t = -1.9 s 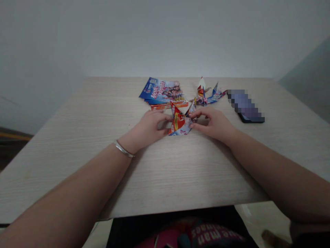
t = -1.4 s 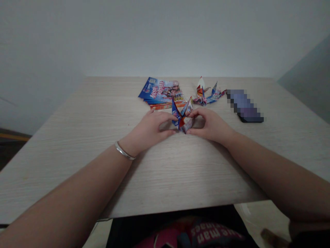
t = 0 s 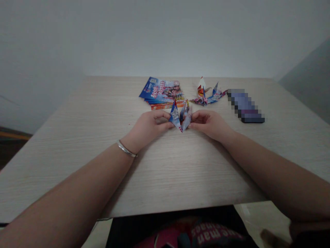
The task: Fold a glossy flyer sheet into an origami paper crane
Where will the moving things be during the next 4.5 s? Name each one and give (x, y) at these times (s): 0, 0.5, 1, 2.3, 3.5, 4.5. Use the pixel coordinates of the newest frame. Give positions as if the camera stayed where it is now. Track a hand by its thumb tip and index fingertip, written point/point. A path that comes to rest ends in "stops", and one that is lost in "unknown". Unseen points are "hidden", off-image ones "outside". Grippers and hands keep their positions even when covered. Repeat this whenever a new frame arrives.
partly folded glossy paper crane: (181, 117) (182, 117) (182, 117) (180, 119) (182, 120) (179, 129)
left hand: (173, 124)/(171, 123) (176, 123)/(175, 125) (177, 123)/(174, 125) (179, 119)/(170, 117) (182, 121)/(177, 120) (183, 119)/(177, 123)
right hand: (185, 127)/(188, 124) (186, 123)/(185, 122) (184, 124)/(189, 126) (183, 115)/(191, 123) (183, 121)/(185, 119) (178, 120)/(183, 120)

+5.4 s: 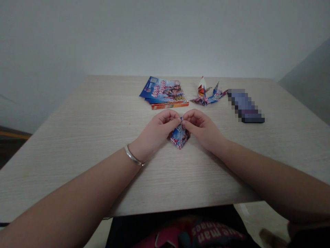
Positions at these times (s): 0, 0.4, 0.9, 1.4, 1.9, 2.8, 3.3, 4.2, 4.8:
partly folded glossy paper crane: (179, 134) (180, 123) (181, 119) (181, 117) (181, 116) (183, 115) (184, 119) (179, 132) (179, 133)
left hand: (183, 120)/(178, 123) (181, 125)/(180, 123) (183, 131)/(180, 119) (181, 130)/(180, 122) (184, 131)/(181, 119) (181, 133)/(182, 135) (181, 126)/(182, 123) (178, 124)/(174, 130) (179, 130)/(175, 128)
right hand: (179, 122)/(184, 122) (180, 126)/(183, 118) (180, 132)/(182, 121) (178, 130)/(182, 123) (181, 133)/(180, 120) (181, 135)/(181, 124) (184, 134)/(184, 126) (178, 130)/(184, 129) (180, 128)/(179, 127)

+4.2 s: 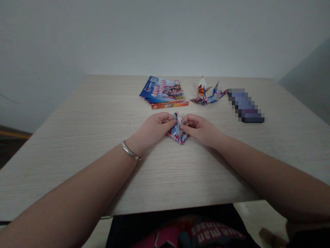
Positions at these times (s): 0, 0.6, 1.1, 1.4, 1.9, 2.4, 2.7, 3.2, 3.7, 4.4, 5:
partly folded glossy paper crane: (178, 130) (178, 132) (178, 128) (179, 128) (179, 127) (181, 127) (181, 127) (182, 125) (177, 122) stops
left hand: (178, 123)/(173, 129) (179, 128)/(174, 126) (177, 129)/(177, 125) (181, 124)/(178, 125) (178, 127)/(181, 122) (179, 134)/(179, 128) (182, 135)/(178, 129) (181, 133)/(178, 129) (175, 127)/(174, 116) (174, 127)/(177, 126) (177, 126)/(179, 125)
right hand: (177, 129)/(183, 128) (179, 127)/(178, 126) (179, 128)/(183, 120) (179, 127)/(183, 123) (179, 125)/(184, 117) (183, 124)/(185, 116) (182, 123)/(182, 120) (184, 122)/(182, 115) (184, 125)/(182, 122) (187, 124)/(186, 124) (186, 123)/(186, 126)

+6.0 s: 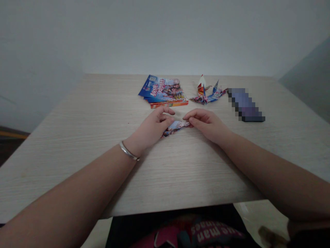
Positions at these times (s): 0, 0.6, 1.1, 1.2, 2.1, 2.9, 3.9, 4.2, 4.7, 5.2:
partly folded glossy paper crane: (176, 127) (175, 128) (178, 124) (179, 127) (180, 126) (181, 127) (183, 126) (182, 125) (183, 123) (183, 122)
left hand: (173, 119)/(174, 115) (176, 122)/(175, 122) (179, 126)/(183, 122) (180, 131)/(183, 124) (181, 128)/(181, 121) (180, 124)/(177, 123) (180, 131)/(186, 123) (182, 134)/(185, 133) (186, 152)/(188, 127) (184, 151)/(181, 124)
right hand: (187, 122)/(183, 121) (185, 128)/(182, 126) (188, 125)/(185, 124) (187, 127)/(185, 126) (188, 123)/(188, 126) (186, 122)/(185, 123) (196, 118)/(193, 119) (193, 117)/(188, 117) (188, 117)/(185, 114) (183, 120)/(184, 113)

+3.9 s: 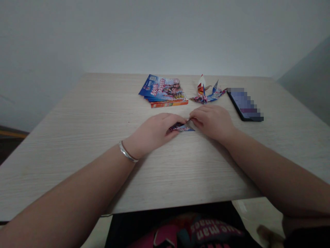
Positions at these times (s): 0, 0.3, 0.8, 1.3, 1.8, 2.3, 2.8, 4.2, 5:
left hand: (179, 132)/(185, 124) (180, 135)/(183, 133) (184, 152)/(187, 127) (183, 151)/(179, 125) (182, 149)/(182, 127) (185, 159)/(187, 132) (184, 156)/(187, 134) (176, 134)/(176, 136) (175, 129)/(175, 124)
right hand: (194, 118)/(191, 119) (191, 118)/(186, 117) (187, 117)/(183, 114) (182, 121)/(183, 113) (183, 115)/(187, 107) (188, 113)/(192, 114) (191, 111)/(193, 112) (187, 130)/(186, 130) (183, 128)/(178, 123)

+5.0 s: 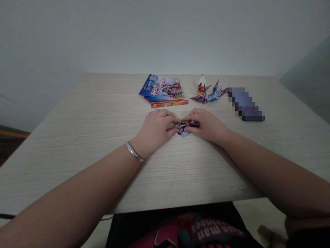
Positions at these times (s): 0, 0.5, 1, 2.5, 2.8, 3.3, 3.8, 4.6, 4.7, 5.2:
partly folded glossy paper crane: (183, 127) (183, 129) (179, 128) (177, 118) (177, 120) (181, 125) (183, 126) (182, 127) (180, 125) (185, 123)
left hand: (177, 129)/(177, 124) (178, 130)/(176, 130) (173, 127)/(171, 128) (177, 122)/(173, 115) (178, 121)/(177, 118) (180, 124)/(180, 128) (178, 122)/(178, 131) (178, 121)/(176, 128) (173, 118)/(173, 111) (180, 131)/(181, 131)
right hand: (185, 128)/(180, 123) (186, 131)/(186, 130) (189, 127)/(189, 128) (181, 128)/(183, 123) (185, 127)/(182, 125) (184, 125)/(184, 127) (184, 125)/(184, 121) (182, 126)/(184, 127) (182, 128)/(183, 120) (184, 130)/(183, 127)

